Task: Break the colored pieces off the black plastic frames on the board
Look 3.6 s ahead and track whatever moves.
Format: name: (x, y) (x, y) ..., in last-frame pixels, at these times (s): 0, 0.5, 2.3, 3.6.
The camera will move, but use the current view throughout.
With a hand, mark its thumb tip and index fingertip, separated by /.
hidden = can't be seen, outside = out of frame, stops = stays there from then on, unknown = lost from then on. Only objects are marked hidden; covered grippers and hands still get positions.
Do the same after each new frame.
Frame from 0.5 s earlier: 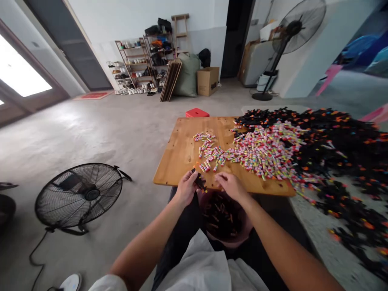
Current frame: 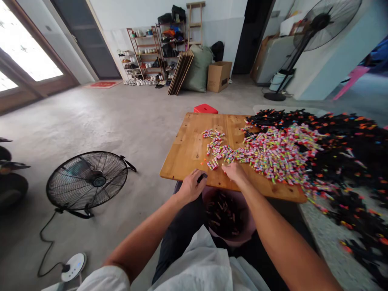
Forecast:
black plastic frame: (202, 177) (216, 179) hidden hidden
small colored tube: (224, 165) (229, 179) hidden hidden
left hand: (206, 179)/(208, 178) (225, 181)/(224, 180) (213, 169)/(217, 166) (323, 229)/(335, 205)
right hand: (220, 164)/(222, 170) (232, 179)/(231, 178) (318, 204)/(316, 197) outside

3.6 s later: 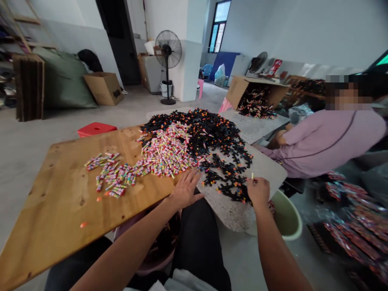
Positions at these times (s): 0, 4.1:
left hand: (204, 195)/(203, 175) (109, 155)/(107, 150)
right hand: (250, 178)/(250, 179) (129, 143)/(130, 144)

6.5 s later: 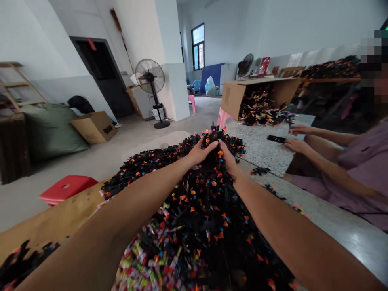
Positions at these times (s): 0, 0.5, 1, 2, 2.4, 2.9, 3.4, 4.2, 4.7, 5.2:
bunch of black plastic frames: (212, 150) (102, 198) outside hidden hidden hidden hidden hidden hidden hidden
left hand: (216, 142)/(211, 139) (91, 178)/(108, 167) outside outside outside unknown

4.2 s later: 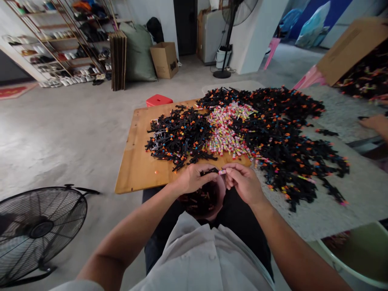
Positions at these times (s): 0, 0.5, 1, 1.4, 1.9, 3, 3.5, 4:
black plastic frame: (209, 171) (210, 175) (205, 185) hidden hidden hidden hidden hidden
small colored tube: (222, 172) (221, 173) (212, 183) hidden hidden hidden hidden hidden
black plastic frame: hidden hidden hidden (212, 158) (215, 156) (214, 163) (210, 178) hidden
small colored tube: hidden hidden hidden (222, 150) (229, 154) (225, 163) (219, 178) hidden
left hand: (218, 175)/(219, 176) (220, 179)/(217, 180) (212, 188)/(203, 190) (214, 161)/(216, 158) (216, 158)/(218, 155) (223, 171)/(225, 165) (218, 185)/(214, 186) (204, 171)/(201, 169)
right hand: (226, 169)/(224, 169) (223, 166)/(222, 168) (215, 174)/(214, 182) (220, 148)/(222, 152) (226, 152)/(224, 156) (227, 165)/(221, 160) (220, 181)/(216, 183) (223, 154)/(223, 157)

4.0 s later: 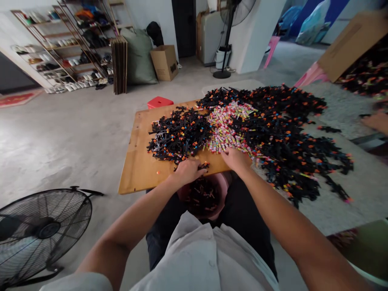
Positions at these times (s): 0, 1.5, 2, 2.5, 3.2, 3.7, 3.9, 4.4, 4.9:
black plastic frame: (203, 167) (207, 156) (209, 158) (208, 160) (206, 161) (205, 165) (205, 168) hidden hidden
small colored tube: (224, 151) (214, 165) (215, 164) (216, 168) (214, 168) (211, 174) (221, 176) hidden hidden
small colored tube: hidden hidden hidden hidden hidden hidden hidden (211, 146) (217, 152)
left hand: (205, 170)/(202, 169) (206, 141)/(206, 148) (204, 141)/(203, 147) (200, 145)/(198, 150) (199, 145)/(197, 151) (198, 147)/(197, 154) (188, 153)/(188, 161) (195, 165)/(191, 162) (197, 161)/(198, 154)
right hand: (223, 153)/(224, 156) (215, 165)/(217, 165) (215, 166)/(216, 164) (214, 169)/(213, 165) (214, 172)/(211, 166) (210, 175)/(206, 170) (218, 179)/(216, 176) (209, 148)/(213, 148) (211, 153)/(211, 153)

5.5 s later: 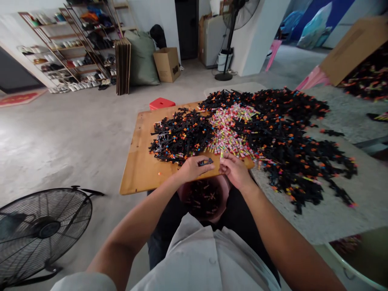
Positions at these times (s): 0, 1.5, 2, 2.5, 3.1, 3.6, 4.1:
black plastic frame: (205, 162) (209, 175) (209, 181) hidden hidden hidden hidden
small colored tube: (222, 156) (219, 173) (218, 184) hidden hidden hidden hidden
black plastic frame: hidden hidden hidden (185, 159) (188, 164) (196, 170) (198, 176)
small colored tube: hidden hidden hidden hidden (215, 154) (211, 165) (210, 171)
left hand: (214, 167)/(211, 165) (216, 182)/(211, 182) (216, 188)/(213, 187) (188, 163)/(182, 163) (187, 170)/(188, 164) (198, 175)/(196, 170) (201, 179)/(203, 175)
right hand: (220, 160)/(222, 160) (218, 175)/(214, 172) (218, 185)/(212, 183) (219, 153)/(220, 155) (215, 155)/(216, 155) (209, 166)/(207, 163) (208, 170)/(210, 170)

